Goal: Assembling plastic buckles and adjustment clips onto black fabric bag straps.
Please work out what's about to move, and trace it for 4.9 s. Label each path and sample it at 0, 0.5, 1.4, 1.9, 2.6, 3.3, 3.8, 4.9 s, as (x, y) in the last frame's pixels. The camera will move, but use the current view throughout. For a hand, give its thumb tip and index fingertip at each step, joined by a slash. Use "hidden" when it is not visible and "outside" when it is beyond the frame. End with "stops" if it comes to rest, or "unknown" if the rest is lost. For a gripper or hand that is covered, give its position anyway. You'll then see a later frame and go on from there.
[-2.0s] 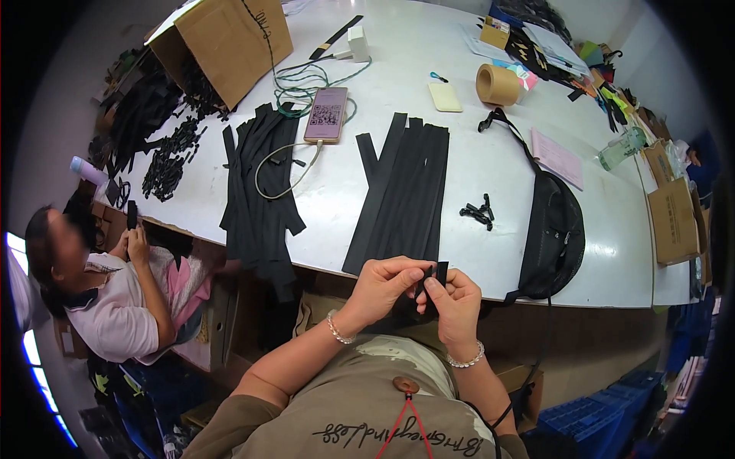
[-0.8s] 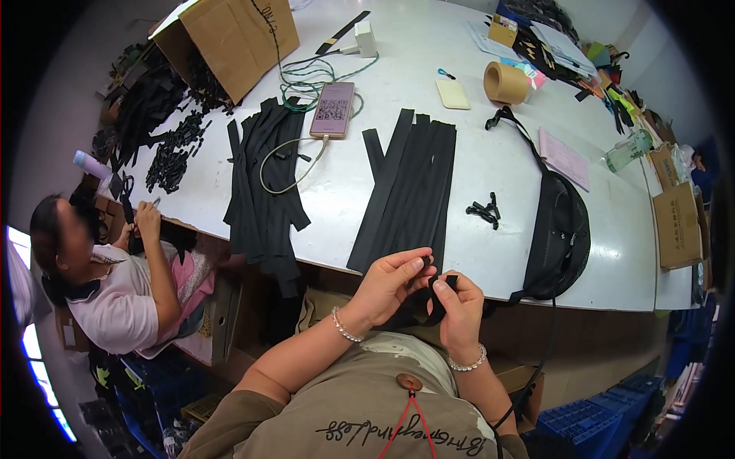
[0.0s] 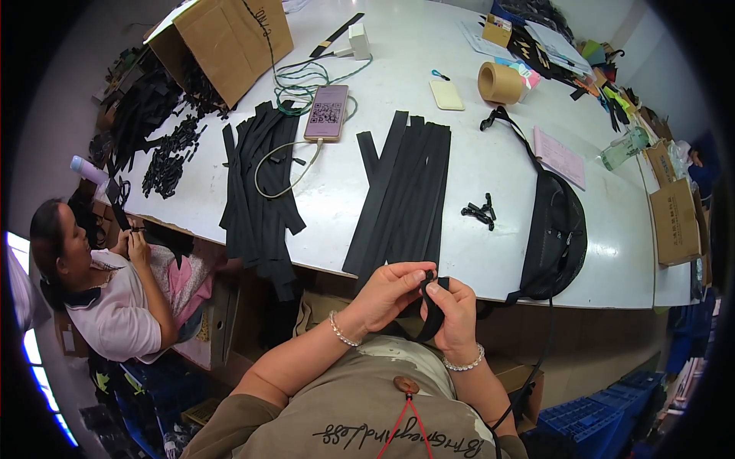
left hand: (420, 273)/(433, 265) (423, 276)/(435, 269) (420, 274)/(431, 270) (422, 276)/(434, 272) (427, 279)/(435, 274) (429, 286)/(440, 274) (428, 285)/(442, 286) (422, 287)/(437, 281)
right hand: (432, 285)/(429, 290) (435, 287)/(432, 294) (433, 286)/(428, 291) (435, 290)/(430, 295) (438, 289)/(431, 296) (440, 288)/(432, 295) (438, 292)/(430, 296) (439, 293)/(437, 306)

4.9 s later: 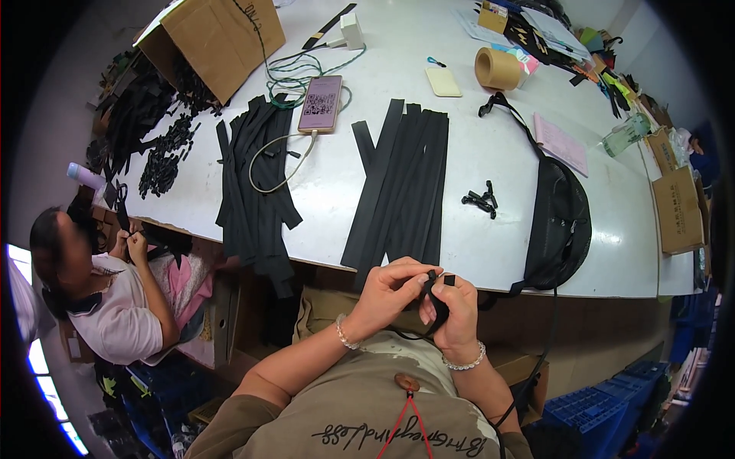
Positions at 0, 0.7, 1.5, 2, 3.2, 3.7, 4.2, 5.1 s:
black fabric strap: (440, 310) (437, 312) (436, 315) (429, 314) (434, 319) (423, 314) stops
right hand: (440, 285)/(438, 299) (440, 287)/(439, 300) (437, 288)/(431, 299) (431, 287)/(428, 300) (433, 293)/(425, 302) (427, 288)/(422, 299) (423, 287)/(426, 287) (439, 287)/(432, 290)

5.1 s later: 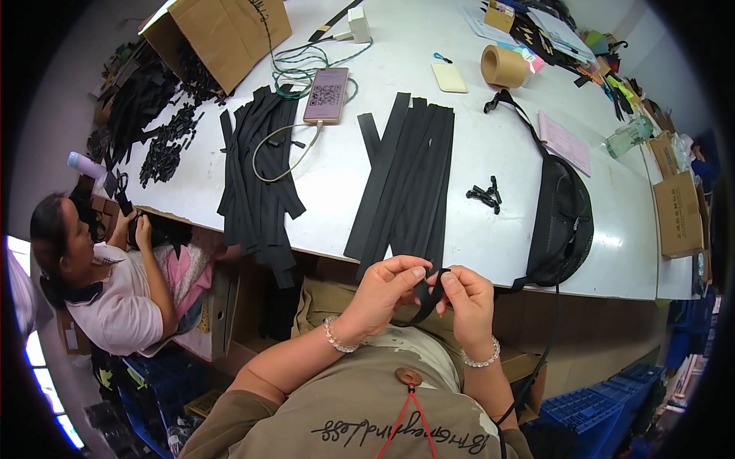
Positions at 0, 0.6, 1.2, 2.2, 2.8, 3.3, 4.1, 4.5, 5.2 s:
black fabric strap: (426, 303) (413, 308) (414, 315) (413, 318) (418, 320) (417, 319) (414, 325) (415, 322) (414, 316)
small black plastic clip: (432, 272) (420, 272) (426, 284) (427, 290) (432, 286) (428, 285) (426, 292) (428, 289) (429, 284)
left hand: (418, 270)/(427, 267) (412, 267)/(424, 266) (419, 279)/(430, 282) (421, 285)/(426, 288) (423, 290)/(435, 279) (422, 285)/(430, 284) (422, 291)/(426, 296) (423, 295)/(429, 283) (421, 291)/(424, 282)
right hand: (442, 279)/(436, 283) (442, 285)/(445, 298) (433, 295)/(439, 305) (432, 299)/(438, 309) (437, 293)/(439, 307) (437, 292)/(436, 305) (434, 295)/(434, 309) (435, 294)/(434, 309) (437, 284)/(432, 282)

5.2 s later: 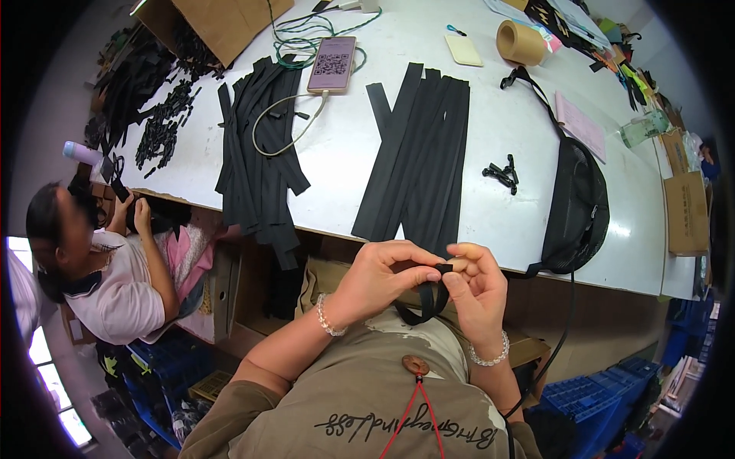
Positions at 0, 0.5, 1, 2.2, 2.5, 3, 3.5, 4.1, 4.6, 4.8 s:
black fabric strap: (427, 303) (436, 287) (436, 290) (440, 289) (440, 285) (442, 281) (440, 285) (437, 289) (438, 281) (438, 282)
left hand: (435, 275)/(438, 265) (433, 275)/(437, 253) (433, 271)/(435, 270) (428, 282)/(421, 278) (441, 276)/(438, 270) (434, 279)/(430, 273) (433, 280)/(430, 274) (434, 280)/(430, 274) (441, 266)/(444, 262) (438, 267)/(439, 260)
right hand: (453, 269)/(447, 266) (450, 272)/(451, 250) (456, 266)/(454, 255) (451, 277)/(452, 270) (457, 274)/(459, 262) (455, 271)/(458, 259) (454, 275)/(456, 266) (454, 277)/(455, 269) (461, 268)/(462, 254) (456, 271)/(457, 257)

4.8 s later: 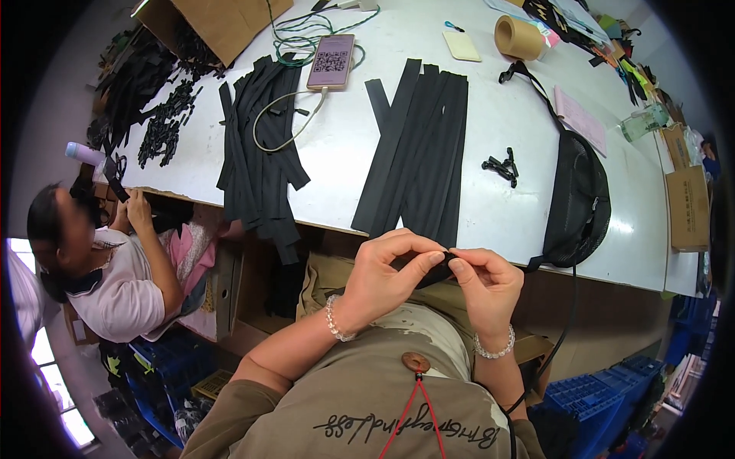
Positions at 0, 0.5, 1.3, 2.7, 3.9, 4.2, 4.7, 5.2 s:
black fabric strap: (438, 273) (432, 275) (425, 277) (425, 286) (435, 308) (438, 307) (450, 313) (454, 311)
small black plastic clip: (448, 254) (443, 253) (447, 250) (447, 256) (467, 248) (465, 248) hidden hidden
left hand: (438, 259)/(438, 252) (438, 256)/(436, 254) (440, 252)/(449, 248) (438, 253)/(449, 251) (450, 264)/(462, 248) (448, 255)/(459, 248) (449, 256)/(463, 257) (458, 270)/(473, 269)
right hand: (456, 263)/(457, 249) (449, 265)/(450, 253) (443, 258)/(451, 266) (444, 269)/(444, 278) (459, 271)/(450, 276) (454, 261)/(448, 270) (471, 275)/(477, 243) (468, 271)/(464, 264)

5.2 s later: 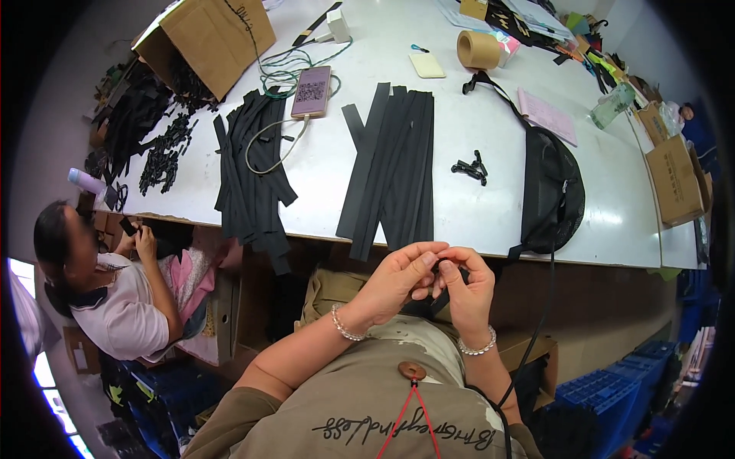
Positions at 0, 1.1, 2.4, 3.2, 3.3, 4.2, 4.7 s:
black fabric strap: (438, 301) (436, 285) (436, 287) (427, 283) (426, 281) (425, 291) (422, 292)
small black plastic clip: hidden (455, 258) (444, 267) (436, 254) (432, 248) (436, 259) (434, 264)
left hand: (435, 260)/(451, 260) (435, 275)/(436, 270) (434, 275)/(432, 269) (429, 261)/(429, 258) (426, 255)/(427, 251) (427, 259)/(438, 250) (428, 263)/(438, 260)
right hand: (446, 261)/(442, 255) (459, 262)/(455, 250) (450, 274)/(454, 261) (447, 262)/(453, 254) (453, 261)/(457, 257) (446, 271)/(450, 286) (441, 276)/(451, 287)

